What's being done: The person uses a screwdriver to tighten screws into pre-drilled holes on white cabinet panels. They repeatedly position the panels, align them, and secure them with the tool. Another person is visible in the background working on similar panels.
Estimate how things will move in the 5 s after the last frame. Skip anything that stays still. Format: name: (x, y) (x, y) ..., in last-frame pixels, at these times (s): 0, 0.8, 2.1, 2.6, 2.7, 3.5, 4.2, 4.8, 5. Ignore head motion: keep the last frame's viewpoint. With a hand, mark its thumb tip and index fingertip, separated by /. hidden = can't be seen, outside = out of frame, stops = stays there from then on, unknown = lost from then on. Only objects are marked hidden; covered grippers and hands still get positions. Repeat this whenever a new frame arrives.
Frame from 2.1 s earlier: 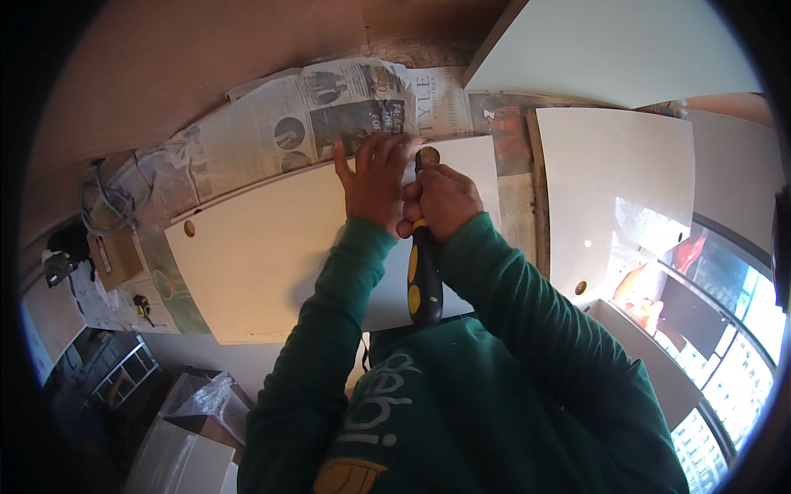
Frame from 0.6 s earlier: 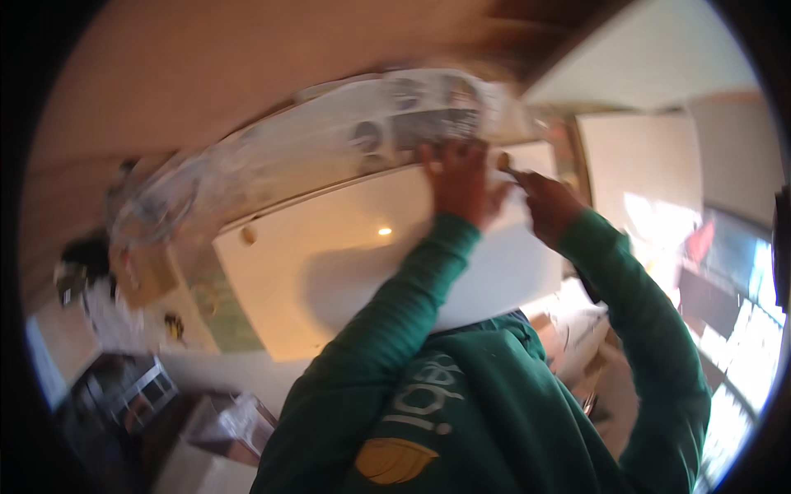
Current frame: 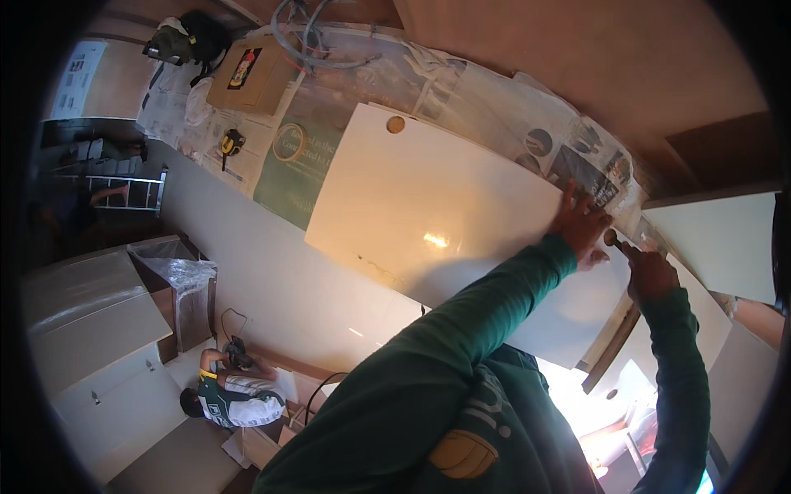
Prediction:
black and yellow handled hand tool: (640, 262) (664, 248) (637, 268) (632, 316) (628, 316) (468, 178) (460, 149) (462, 152) (467, 117)
left hand: (603, 257)/(607, 217) (598, 252)/(604, 215) (601, 247)/(602, 211) (598, 192)/(590, 171) (595, 193)/(588, 167) (391, 142)/(360, 103) (397, 147)/(384, 105) stops
right hand: (638, 264)/(625, 244) (633, 244)/(621, 224) (625, 256)/(619, 246) (627, 314)/(631, 292) (624, 317)/(628, 294) (443, 162)/(440, 140) (424, 146)/(421, 131) (431, 147)/(424, 138) (435, 128)/(425, 117)

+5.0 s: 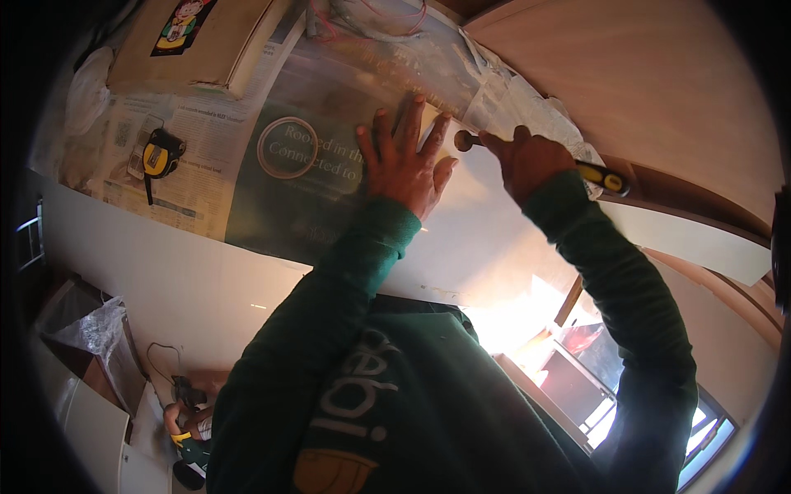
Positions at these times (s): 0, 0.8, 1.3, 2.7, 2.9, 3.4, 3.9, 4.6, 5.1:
black and yellow handled hand tool: (554, 162) (557, 127) (512, 163) (425, 218) (432, 242) (455, 243) (412, 207) (428, 210) (456, 229)
white cabinet panel with two hinge holes: (501, 241) (501, 241) (501, 241) (517, 240) stops
left hand: (452, 160)/(449, 114) (454, 159)/(452, 115) (449, 157)/(447, 112) (430, 158)/(430, 118) (425, 152)/(429, 117) (426, 152)/(434, 115) (423, 158)/(433, 117) (422, 161)/(431, 121) (428, 152)/(433, 119)
right hand: (513, 158)/(490, 135) (503, 135)/(483, 124) (491, 160)/(480, 151) (418, 170)/(418, 174) (408, 219)/(413, 209) (438, 197)/(431, 192) (414, 188)/(421, 179) (406, 187)/(423, 182) (457, 169)/(438, 169)

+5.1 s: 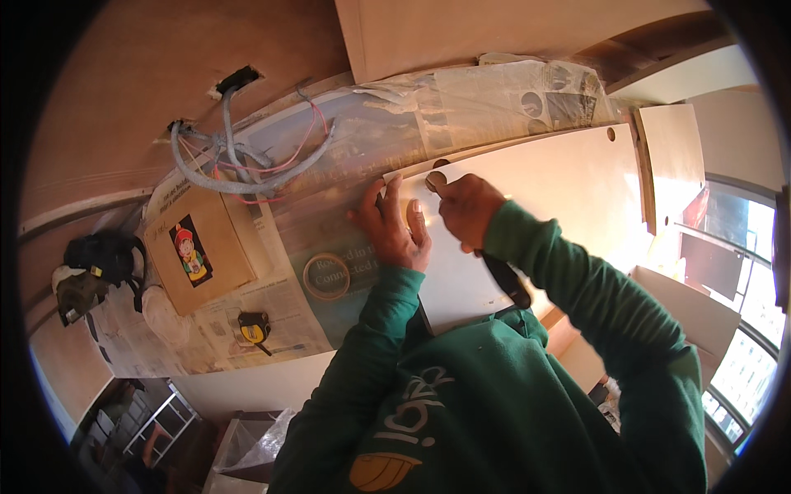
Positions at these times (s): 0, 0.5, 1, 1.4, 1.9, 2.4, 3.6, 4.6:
black and yellow handled hand tool: (480, 247) (488, 252) (504, 245) (508, 217) (488, 242) (535, 261) (625, 223) (596, 265)
white cabinet panel with two hinge holes: (544, 219) (544, 219) (544, 219) (544, 219) (544, 219) (544, 219) (575, 218) (667, 289)
left hand: (416, 204)/(398, 179) (415, 202)/(397, 178) (419, 201)/(398, 177) (420, 201)/(400, 177) (423, 201)/(399, 174) (413, 198)/(382, 174) (393, 292)/(355, 261) (706, 434)/(722, 375)
right hand: (444, 204)/(435, 207) (463, 244)/(458, 230) (456, 218)/(451, 199) (443, 197)/(447, 209) (450, 195)/(438, 199) (506, 235)/(495, 219) (625, 193)/(613, 200) (619, 247)/(603, 242)

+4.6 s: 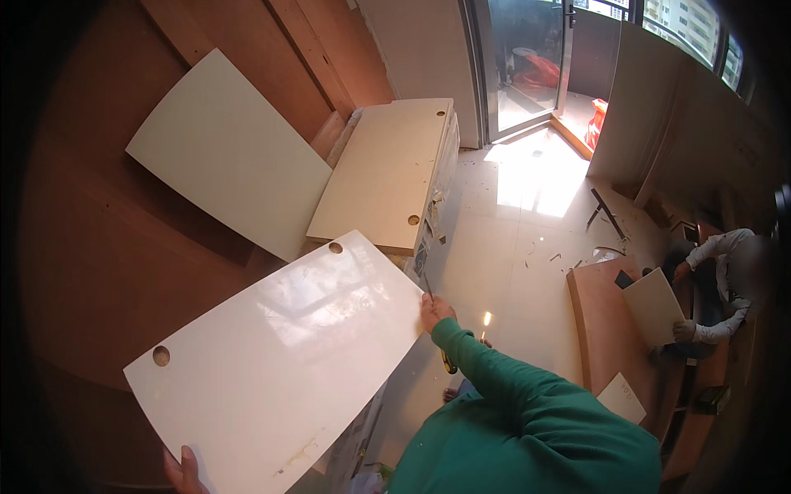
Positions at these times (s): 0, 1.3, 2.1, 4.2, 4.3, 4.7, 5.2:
black and yellow handled hand tool: (439, 324) (554, 173) hidden (582, 217) (598, 214) (587, 208) (480, 257)
white cabinet panel with two hinge holes: (290, 364) (544, 63) (562, 54) (505, 197) (517, 193) (467, 260) (370, 360)
left hand: (181, 443)/(178, 420) (465, 1)/outside (355, 36)/(404, 18) (372, 197)/(377, 205) (387, 193)/(387, 206) (348, 303)/(363, 321) (303, 444)/(319, 450)
right hand: (423, 294)/(427, 302) (586, 154)/(578, 142) (698, 95)/(688, 86) (603, 184)/(600, 193) (604, 192)/(611, 199) (584, 181)/(582, 183) (457, 230)/(459, 238)

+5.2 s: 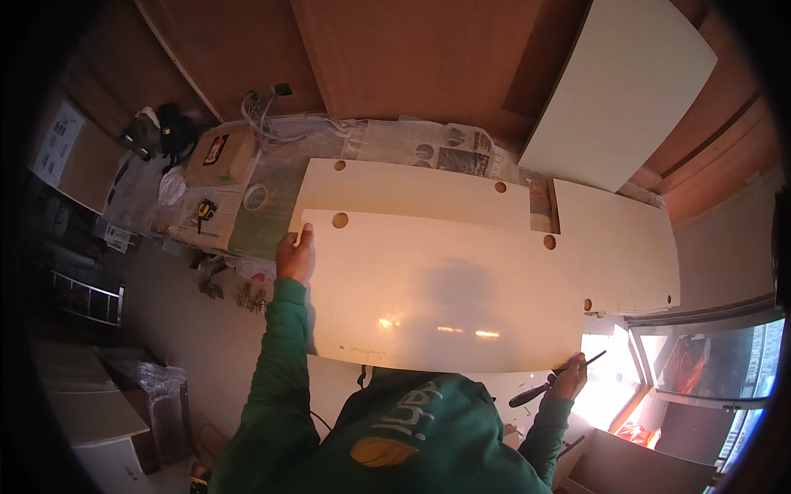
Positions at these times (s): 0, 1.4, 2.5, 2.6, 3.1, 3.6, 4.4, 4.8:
black and yellow handled hand tool: (556, 378) (500, 307) (585, 439) (598, 431) (654, 371) (673, 339) (687, 299) (687, 293)
white cabinet panel with two hinge holes: (445, 296) (417, 229) (453, 224) stops
left hand: (308, 226)/(305, 242) (295, 176)/(276, 187) (591, 324)/(587, 283) (608, 334)/(608, 295) (569, 260)/(556, 230) (578, 261)/(559, 235) (657, 305)/(658, 271) (656, 303)/(660, 271)
right hand: (582, 354)/(572, 353) (487, 288)/(508, 284) (590, 425)/(582, 427) (603, 415)/(595, 418) (656, 361)/(652, 362) (671, 332)/(671, 322) (679, 301)/(670, 294) (678, 297)/(669, 293)

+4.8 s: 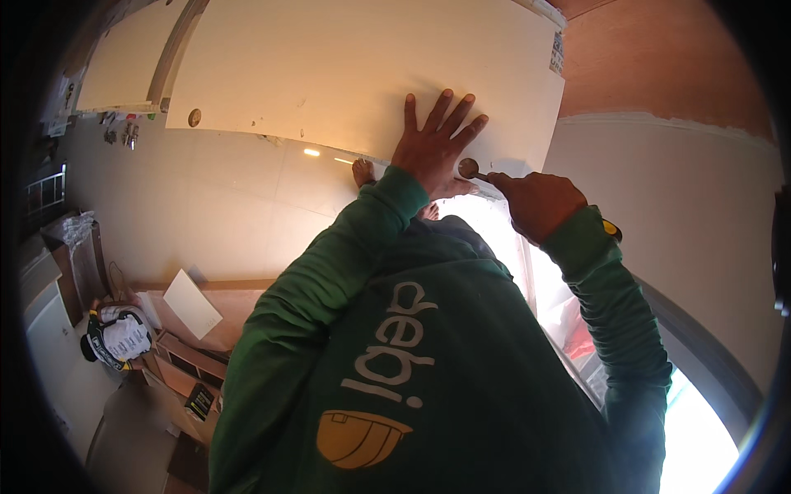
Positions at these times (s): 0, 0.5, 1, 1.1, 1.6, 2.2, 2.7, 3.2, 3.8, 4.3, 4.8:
black and yellow handled hand tool: (550, 205) (548, 181) (555, 182) (556, 176) (545, 178) (542, 172) (548, 200) (537, 203) (536, 202) (540, 198) (561, 186)
left hand: (470, 184)/(484, 118) (465, 171)/(481, 116) (467, 166)/(479, 118) (468, 167)/(479, 120) (473, 172)/(483, 119) (469, 167)/(481, 116) (476, 174)/(484, 122) stops
right hand: (517, 197)/(494, 174) (512, 181)/(494, 166) (523, 184)/(499, 165) (516, 180)/(505, 167) (522, 182)/(504, 167) (521, 183)/(506, 160) (519, 198)/(505, 177) (512, 204)/(511, 192) (509, 198)/(510, 196) (507, 197)/(511, 190) (522, 179)/(515, 171)

